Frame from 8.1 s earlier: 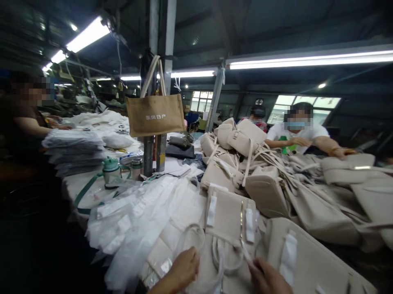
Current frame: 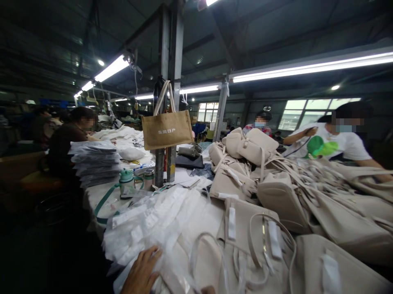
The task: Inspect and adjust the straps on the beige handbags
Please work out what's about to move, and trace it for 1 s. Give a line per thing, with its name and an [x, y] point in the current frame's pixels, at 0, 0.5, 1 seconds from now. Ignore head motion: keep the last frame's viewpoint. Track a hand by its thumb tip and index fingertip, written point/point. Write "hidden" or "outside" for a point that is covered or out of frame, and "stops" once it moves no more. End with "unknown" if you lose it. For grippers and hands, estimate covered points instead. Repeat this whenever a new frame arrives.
left hand: [152, 269]/[161, 253] [153, 269]/[161, 253] [131, 285]/[132, 285]

